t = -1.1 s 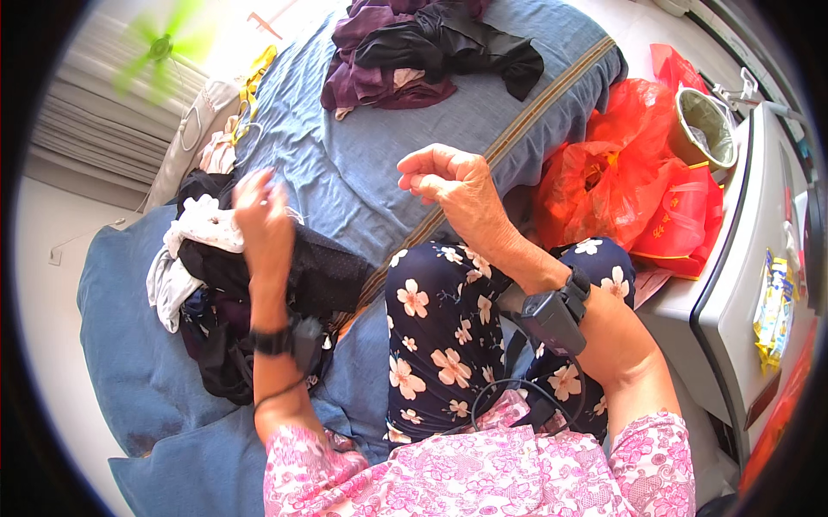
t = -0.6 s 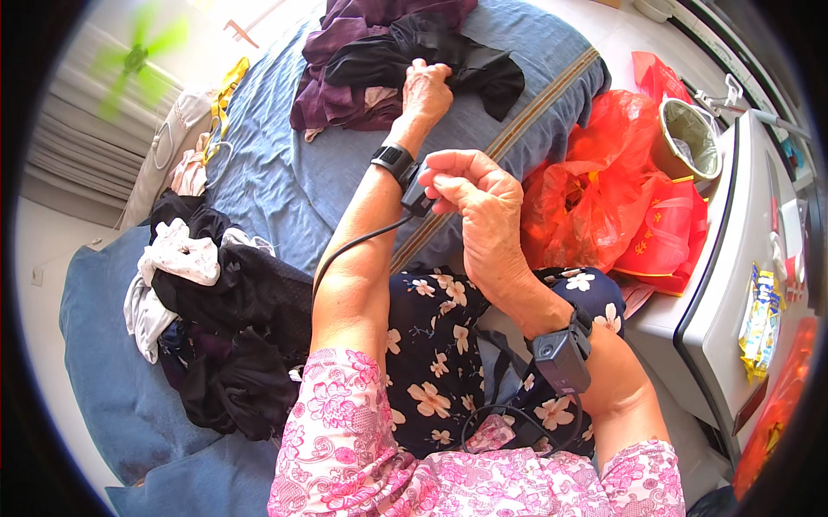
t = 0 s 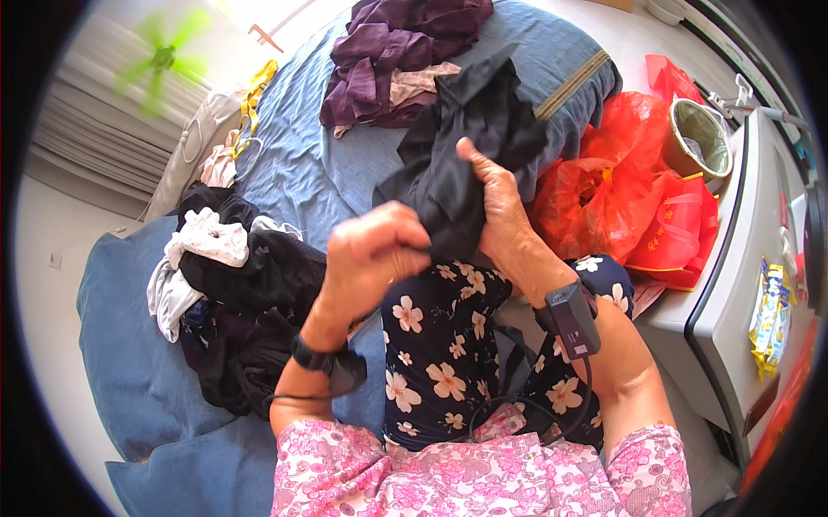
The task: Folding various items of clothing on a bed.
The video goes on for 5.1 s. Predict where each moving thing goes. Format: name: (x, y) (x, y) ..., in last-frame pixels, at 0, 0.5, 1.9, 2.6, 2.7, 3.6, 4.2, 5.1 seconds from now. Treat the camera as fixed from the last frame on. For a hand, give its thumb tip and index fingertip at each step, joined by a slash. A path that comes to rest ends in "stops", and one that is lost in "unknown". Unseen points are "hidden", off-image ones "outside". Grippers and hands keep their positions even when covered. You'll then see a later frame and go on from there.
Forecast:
black garment: (459, 162) (417, 187) (225, 348) (225, 348) (225, 348) (225, 348) hidden hidden
purple plaid garment: (365, 78) (365, 78) (362, 82) (388, 208) (385, 215) (344, 227) (237, 357) (237, 357)
pale pink patterned garment: (419, 84) (419, 84) (419, 84) (419, 84) (419, 84) (419, 84) (419, 84) (391, 169)
left hand: (425, 257)/(416, 239) (399, 246)/(364, 176) (370, 99)/(358, 98) (373, 345)/(372, 320) (382, 376)/(377, 347) (286, 283)/(269, 243) (164, 370)/(158, 369) (358, 241)/(353, 211)
right hand: (460, 151)/(459, 161) (411, 216)/(397, 191) (418, 194)/(407, 195) (427, 163)/(427, 173) (426, 164)/(420, 173) (384, 261)/(365, 223) (384, 264)/(371, 244) (439, 156)/(434, 161)

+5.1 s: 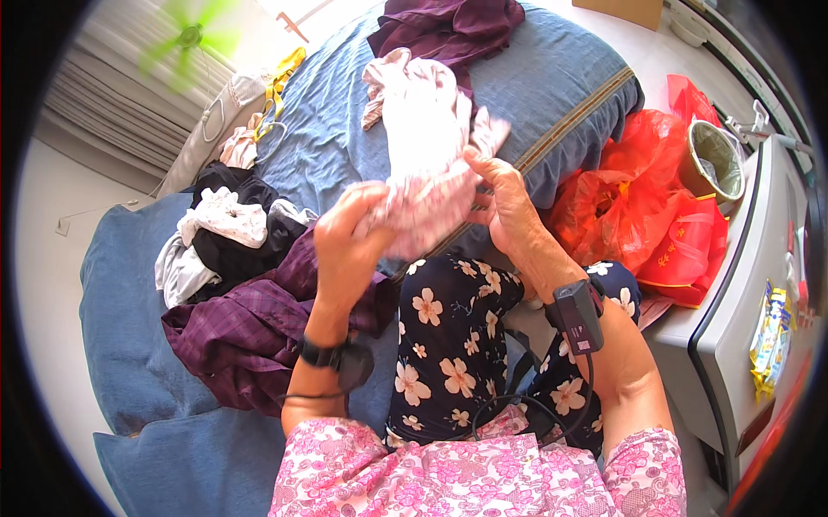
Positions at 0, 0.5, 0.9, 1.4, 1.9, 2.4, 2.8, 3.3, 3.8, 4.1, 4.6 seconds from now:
pale pink patterned garment: (424, 162) (409, 207) (402, 228) (230, 322) (245, 329) (245, 301) stops
dark plum garment: (450, 28) (450, 28) (450, 28) (450, 28) (450, 28) (450, 28) (431, 57) (414, 135) (261, 383) (334, 260) (222, 281)
left hand: (387, 229)/(384, 198) (384, 240)/(367, 178) (374, 258)/(369, 224) (172, 333)/(151, 330) (218, 297)/(195, 290) (416, 133)/(392, 122) (429, 103)/(424, 98) (313, 241)/(319, 212) (277, 289)/(265, 265) (425, 215)/(380, 150) (203, 216)/(187, 198)
right hand: (471, 154)/(464, 158) (442, 221)/(411, 173) (439, 213)/(407, 182) (446, 185)/(427, 179) (445, 196)/(427, 191) (450, 206)/(438, 202) (458, 201)/(447, 195) (498, 143)/(505, 153) (464, 180)/(472, 148) (440, 207)/(429, 187) (443, 204)/(425, 153)

